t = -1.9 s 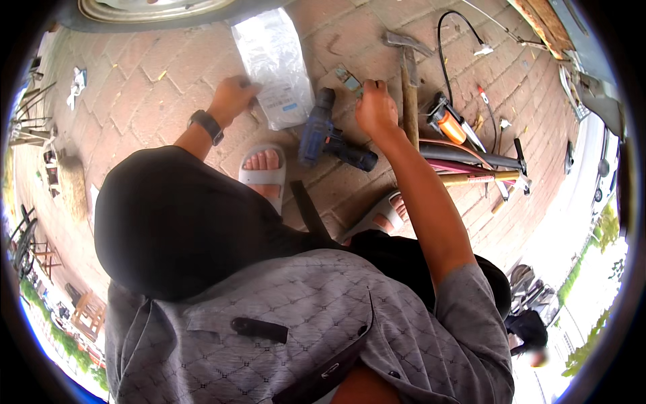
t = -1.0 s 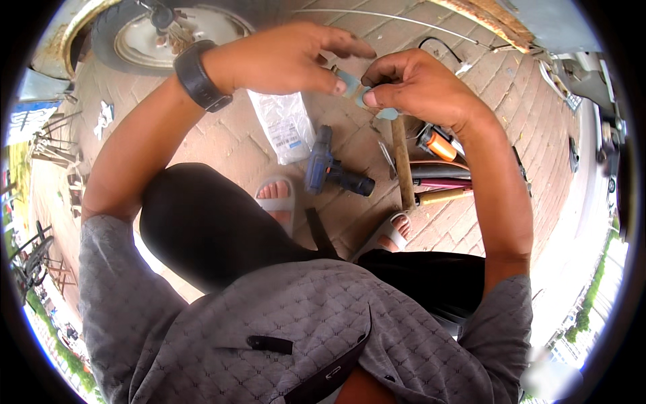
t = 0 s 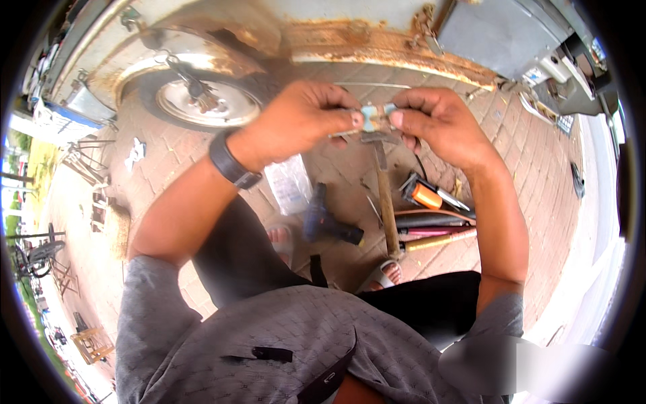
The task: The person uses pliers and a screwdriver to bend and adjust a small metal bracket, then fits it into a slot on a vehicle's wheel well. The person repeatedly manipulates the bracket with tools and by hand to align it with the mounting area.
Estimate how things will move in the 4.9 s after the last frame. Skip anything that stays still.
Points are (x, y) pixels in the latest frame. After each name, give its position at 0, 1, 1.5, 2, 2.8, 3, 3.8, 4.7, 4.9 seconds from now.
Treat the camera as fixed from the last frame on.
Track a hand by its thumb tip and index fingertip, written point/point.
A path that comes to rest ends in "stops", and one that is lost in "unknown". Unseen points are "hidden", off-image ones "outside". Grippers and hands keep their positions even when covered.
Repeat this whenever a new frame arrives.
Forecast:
small blue-gray metal bracket: (374, 118) (368, 116) (357, 156) (365, 245) (27, 216) (18, 208) (30, 106) (47, 125) (48, 123)
left hand: (362, 120)/(362, 120) (357, 130)/(353, 127) (342, 167)/(339, 158) (347, 255)/(347, 246) (21, 234)/(28, 246) unknown
right hand: (391, 117)/(390, 124) (380, 115)/(384, 121) (373, 159)/(372, 155) (375, 247)/(375, 248) unknown

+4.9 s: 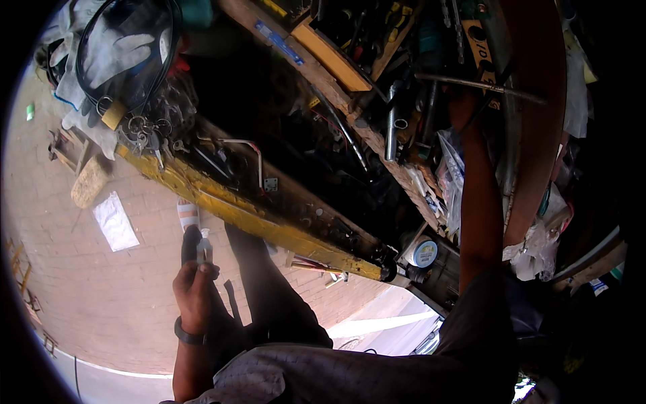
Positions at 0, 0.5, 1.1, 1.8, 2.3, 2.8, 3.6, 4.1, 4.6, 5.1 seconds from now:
small blue-gray metal bracket: (205, 252) (195, 236) (181, 192) (133, 147) (195, 174) (289, 211) (199, 127) (206, 128) (210, 128) (211, 127)
long dark metal pincers: hidden outside outside outside (287, 150) (306, 131) hidden hidden hidden hidden
left hand: (203, 267)/(211, 272) (195, 250)/(202, 252) (178, 207)/(187, 211) (123, 162)/(134, 165) (210, 192)/(217, 174) (264, 224)/(270, 213) (182, 139)/(186, 135) (188, 142)/(187, 135) (190, 144)/(190, 135) (191, 142)/(193, 132)
right hand: (445, 85)/(458, 71) (425, 110)/(445, 90) (333, 18)/(350, 11) (369, 34)/(373, 29) (324, 193)/(320, 162) (340, 146)/(319, 126) (385, 4)/(395, 0) outside outside outside

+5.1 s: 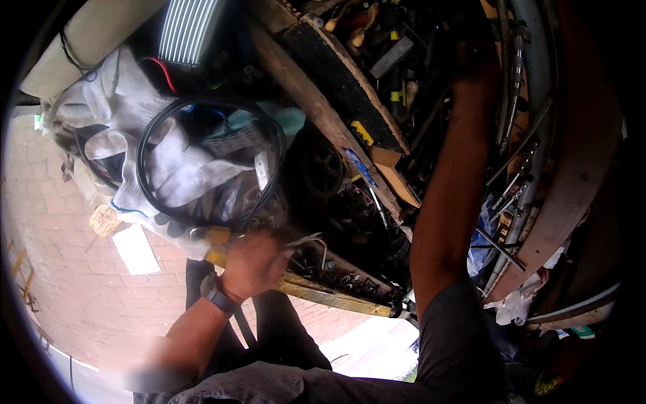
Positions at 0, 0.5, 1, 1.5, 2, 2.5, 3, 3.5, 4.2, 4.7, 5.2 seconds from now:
small blue-gray metal bracket: (302, 240) (303, 241) (305, 240) (304, 240) (293, 220) (317, 297) (327, 384) outside outside outside outside
black locking pliers: hidden hidden hidden hidden (433, 153) (386, 280) (361, 357) outside outside outside outside
left hand: (282, 250)/(285, 243) (284, 252)/(285, 245) (290, 253)/(287, 246) (287, 252)/(290, 241) (277, 237)/(279, 235) (305, 320)/(315, 296) (323, 394)/(335, 375) outside outside outside outside
right hand: (480, 38)/(469, 25) (509, 77)/(511, 59) (504, 78)/(504, 63) (501, 87)/(497, 77) (441, 167)/(434, 166) (396, 313)/(374, 318) (377, 373)/(360, 377) outside/(272, 403) outside outside outside

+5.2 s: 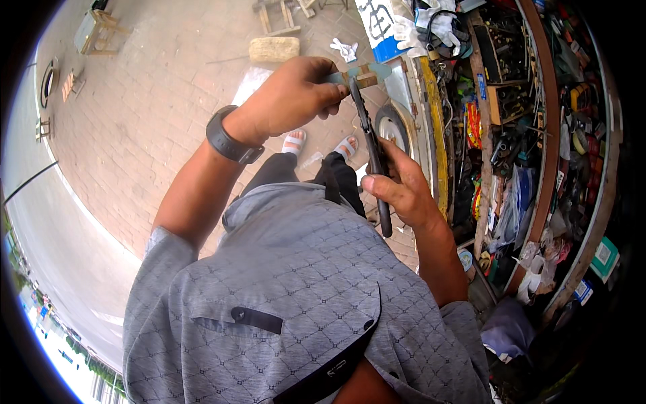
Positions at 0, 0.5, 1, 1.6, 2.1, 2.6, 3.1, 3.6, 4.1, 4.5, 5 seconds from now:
black locking pliers: (369, 135) (367, 134) (365, 132) (367, 131) (370, 127) (371, 119) stops
right hand: (368, 180)/(364, 150) (366, 178)/(365, 147) (365, 178)/(365, 150) (368, 175)/(370, 150) (363, 178)/(369, 146) (382, 164)/(382, 132) (380, 158)/(381, 131) (381, 159)/(383, 130) (380, 165)/(385, 135) (373, 162)/(385, 147) (364, 160)/(376, 155)

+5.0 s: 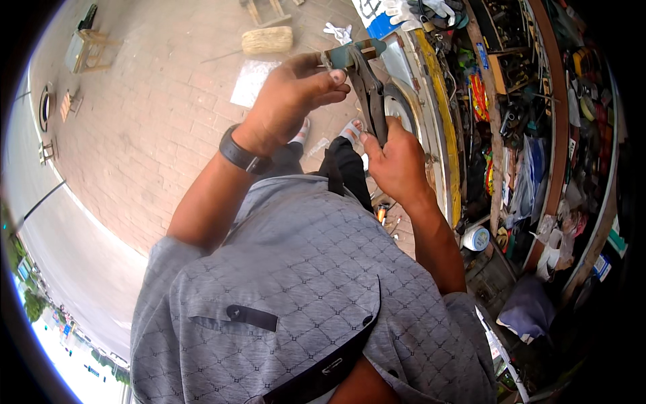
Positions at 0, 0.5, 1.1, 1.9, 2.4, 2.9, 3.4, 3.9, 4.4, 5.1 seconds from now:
small blue-gray metal bracket: (353, 54) (334, 43) (277, 12) (284, 1) outside outside outside outside outside (294, 1)
black locking pliers: (370, 95) (347, 83) (322, 62) (324, 52) (333, 44) (335, 39) (339, 38) (342, 39) (345, 41) (353, 50)
left hand: (340, 71)/(335, 63) (380, 89)/(372, 90) (334, 36)/(345, 42) (338, 29)/(349, 43) (349, 30)/(360, 45) (351, 26)/(362, 38) (361, 31)/(372, 46) (366, 33)/(376, 50) (368, 35)/(379, 51) (367, 37)/(382, 45)
right hand: (365, 137)/(377, 131) (354, 127)/(364, 116) (339, 135)/(351, 112) (353, 118)/(356, 119) (375, 111)/(362, 120) (392, 96)/(371, 108) (391, 98)/(377, 119) (394, 102)/(380, 121) (395, 105)/(378, 119) (397, 113)/(379, 119)

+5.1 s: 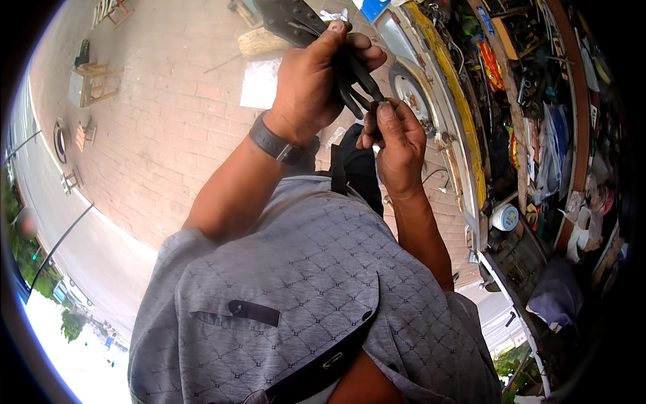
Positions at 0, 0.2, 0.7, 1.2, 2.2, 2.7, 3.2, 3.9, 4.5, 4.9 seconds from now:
small blue-gray metal bracket: (245, 10) (254, 9) (271, 4) (271, 1) hidden hidden hidden hidden hidden hidden
black locking pliers: (323, 43) (333, 45) (341, 50) (339, 50) (345, 32) (352, 28) (361, 31) (364, 42) (327, 64) (317, 80)
left hand: (334, 26)/(355, 30) (350, 33)/(368, 33) (369, 51)/(372, 50) (373, 50)/(371, 53) (383, 53)/(385, 49) (391, 59)/(391, 48) (396, 67)/(400, 51) (390, 105)/(393, 79) (344, 119)/(351, 92) (332, 132)/(339, 109)
right hand: (387, 104)/(369, 112) (391, 103)/(375, 113) (394, 108)/(380, 116) (390, 106)/(375, 112) (398, 100)/(391, 98) (412, 98)/(399, 102) (431, 90)/(408, 108) (424, 85)/(423, 83) (410, 94)/(385, 111) (397, 104)/(379, 124)

